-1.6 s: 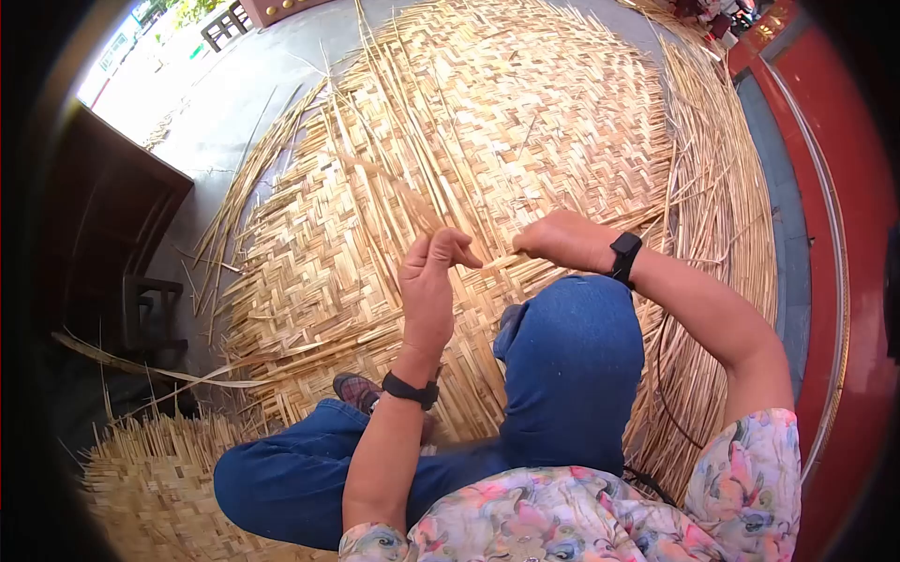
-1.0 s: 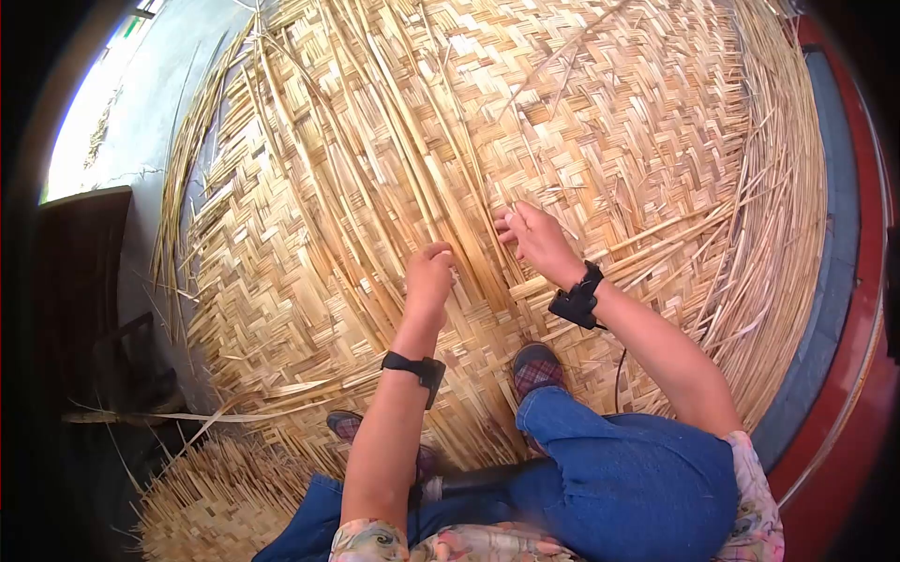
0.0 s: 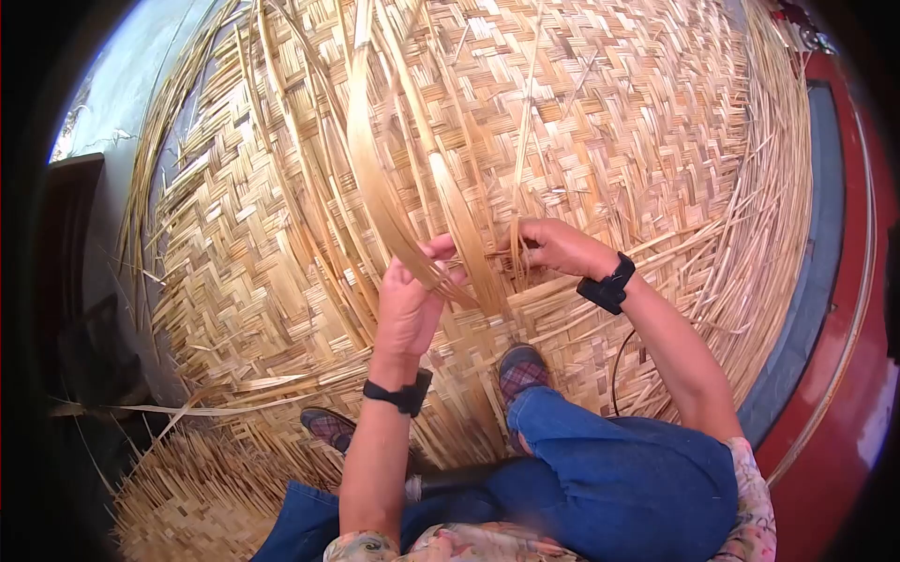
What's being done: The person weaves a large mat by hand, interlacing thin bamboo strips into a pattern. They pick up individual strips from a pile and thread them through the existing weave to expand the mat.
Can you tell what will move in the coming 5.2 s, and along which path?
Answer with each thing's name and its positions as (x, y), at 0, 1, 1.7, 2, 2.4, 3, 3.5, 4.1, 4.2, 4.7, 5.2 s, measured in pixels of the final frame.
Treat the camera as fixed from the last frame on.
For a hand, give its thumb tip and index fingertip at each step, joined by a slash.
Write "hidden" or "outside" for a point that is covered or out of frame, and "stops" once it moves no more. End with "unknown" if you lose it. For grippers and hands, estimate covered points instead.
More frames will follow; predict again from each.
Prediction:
long bamboo strip: (534, 294) (399, 319) (413, 323) (409, 345) (279, 285) (328, 200) (328, 388) (377, 454) (355, 446) (393, 303) (357, 343)
left hand: (438, 260)/(435, 245) (332, 339)/(368, 323) (399, 337)/(394, 324) (380, 321)/(381, 294) (393, 293)/(394, 271) (349, 294)/(339, 283) (341, 352)/(343, 334) (354, 328)/(352, 321) (355, 327)/(350, 317) (359, 330)/(355, 305) (336, 371)/(327, 365)
right hand: (519, 256)/(516, 254) (606, 244)/(612, 231) (539, 273)/(539, 261) (449, 336)/(446, 323) (452, 326)/(458, 323) (440, 316)/(440, 305) (389, 358)/(380, 346) (402, 361)/(400, 356) (400, 357)/(400, 350) (388, 330)/(393, 323) (404, 319)/(391, 308)

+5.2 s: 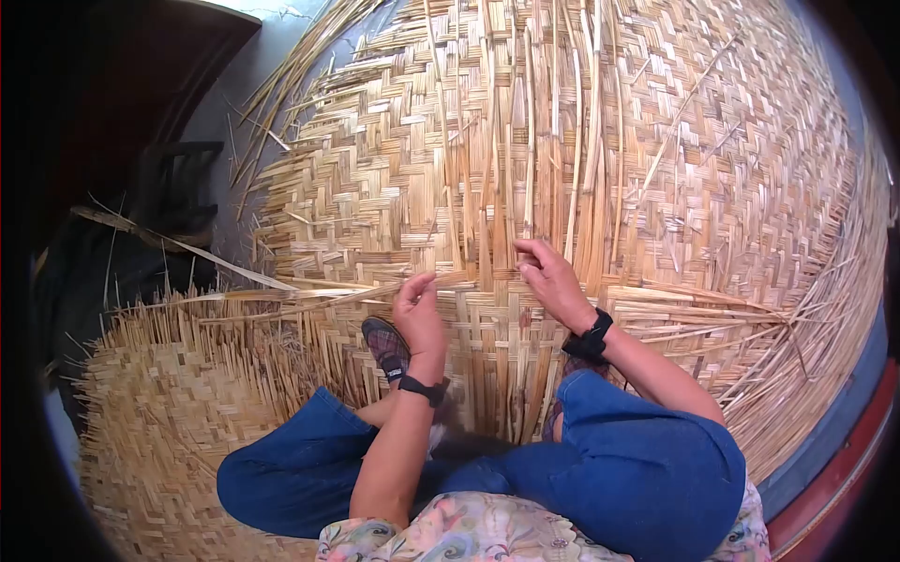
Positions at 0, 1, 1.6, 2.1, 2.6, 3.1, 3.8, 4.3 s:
long bamboo strip: (457, 277) (441, 281) (441, 281) (441, 281) (441, 281) (465, 283) (560, 280) (560, 280)
left hand: (436, 287)/(430, 278) (466, 332)/(459, 331) (452, 356)/(445, 355) (457, 372)/(449, 364) (458, 369)/(448, 365) (440, 269)/(436, 268) (557, 244)/(537, 237) (562, 238)/(543, 234)
right hand: (526, 264)/(519, 251) (480, 320)/(482, 299) (447, 245)/(439, 244) (458, 262)/(458, 256) (463, 256)/(468, 253) (509, 268)/(503, 259) (642, 284)/(645, 265) (679, 223)/(645, 198)

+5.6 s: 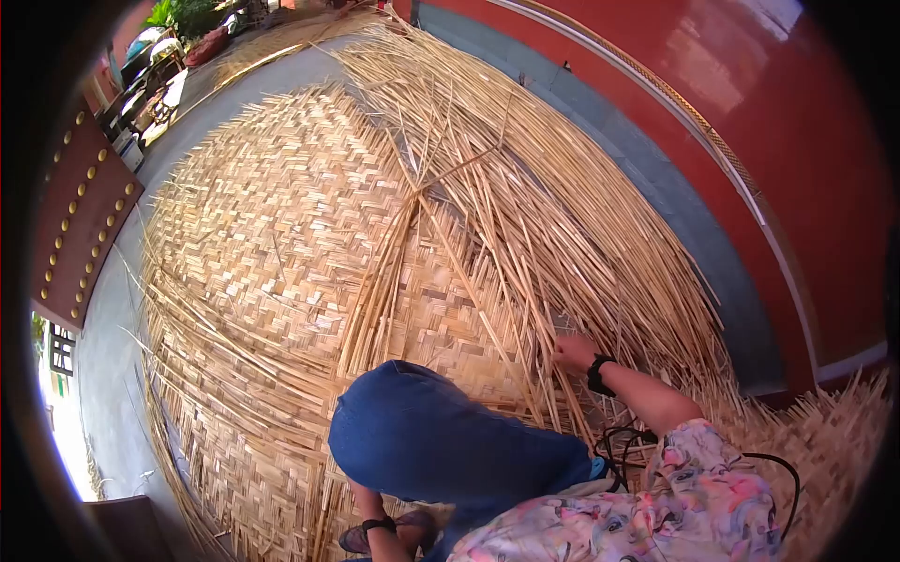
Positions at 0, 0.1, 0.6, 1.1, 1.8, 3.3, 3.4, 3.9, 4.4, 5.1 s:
long bamboo strip: hidden hidden (535, 323) (559, 251) (283, 406) (315, 432) (326, 429) (310, 425) (320, 368) (333, 351)
left hand: (363, 457)/(362, 449) (361, 458)/(360, 451) (368, 461)/(367, 457) (361, 458)/(359, 453) (264, 472)/(271, 413) (297, 466)/(294, 467) (305, 463)/(300, 465) (273, 476)/(275, 463) (264, 448)/(261, 441) (272, 380)/(272, 379)
right hand: (555, 354)/(562, 349) (554, 352)/(561, 349) (525, 365)/(534, 353) (548, 234)/(555, 258) (263, 346)/(263, 389) (334, 408)/(333, 399) (344, 405)/(343, 395) (333, 394)/(329, 380) (336, 345)/(337, 340) (311, 356)/(310, 361)

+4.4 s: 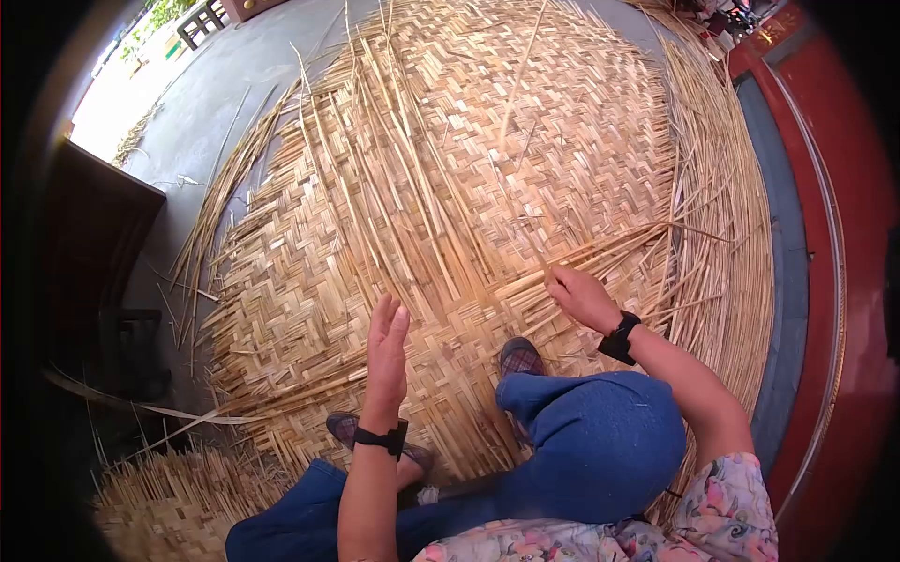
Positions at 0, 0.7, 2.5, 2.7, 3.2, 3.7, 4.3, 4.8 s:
long bamboo strip: (513, 285) (522, 276) (504, 275) (499, 269) (441, 295) (468, 320) (436, 228) (396, 232)
left hand: (406, 314)/(396, 295) (440, 239)/(439, 237) (311, 371)/(309, 349) (416, 312)/(417, 311) (376, 331)/(383, 333) (388, 259)/(384, 261) (405, 285)/(404, 279) (391, 323)/(388, 311)
right hand: (554, 287)/(556, 283) (492, 255)/(485, 258) (508, 264)/(511, 260) (513, 262)/(517, 259) (511, 256)/(515, 251) (444, 306)/(441, 297) (442, 295)/(450, 290) (436, 296)/(425, 289)

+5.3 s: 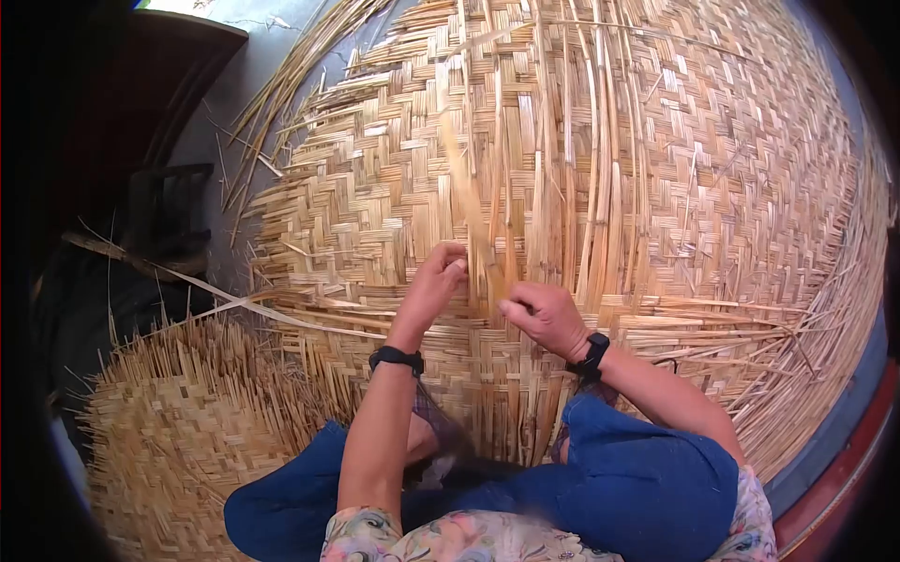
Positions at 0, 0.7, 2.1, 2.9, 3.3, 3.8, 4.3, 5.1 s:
long bamboo strip: (475, 218) (517, 239) (451, 297) stops
thin bamboo strip: hidden hidden hidden outside (625, 530) outside outside outside
left hand: (461, 261)/(464, 254) (472, 286)/(475, 270) unknown

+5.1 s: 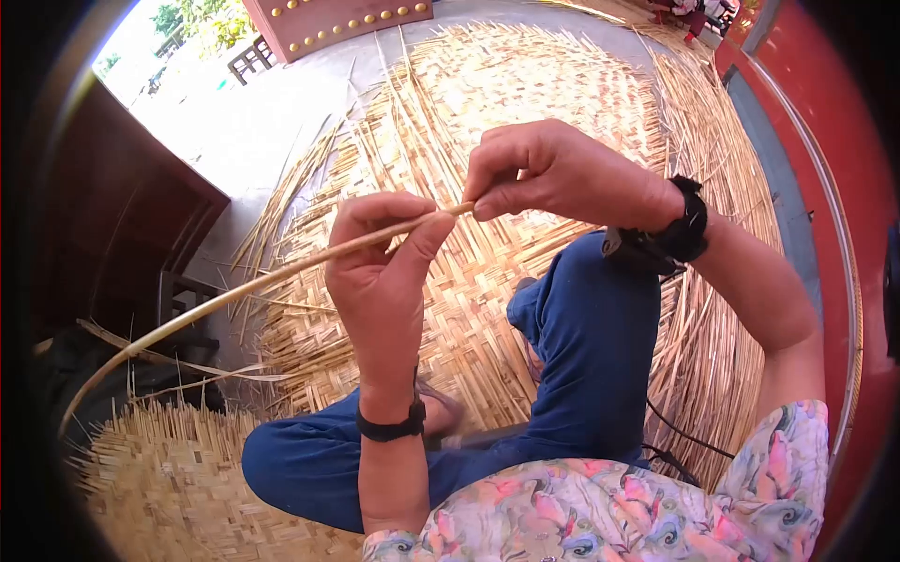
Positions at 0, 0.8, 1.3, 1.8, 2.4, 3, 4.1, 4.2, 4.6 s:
thin bamboo strip: (461, 209) (484, 175) (515, 203) (507, 217) (500, 230) (500, 230) (446, 257) (440, 263) (438, 266)
left hand: (439, 219)/(411, 205) (455, 173)/(455, 160) (390, 223)/(422, 233) (420, 212)/(431, 211) (452, 218)/(450, 220) (457, 199)/(464, 206) (413, 267)/(409, 272) stops
right hand: (481, 214)/(479, 203) (507, 143)/(517, 159) (565, 151)/(584, 150) (569, 189)/(577, 171) (495, 205)/(494, 207) (490, 203)/(490, 203) (518, 229)/(522, 225) stops

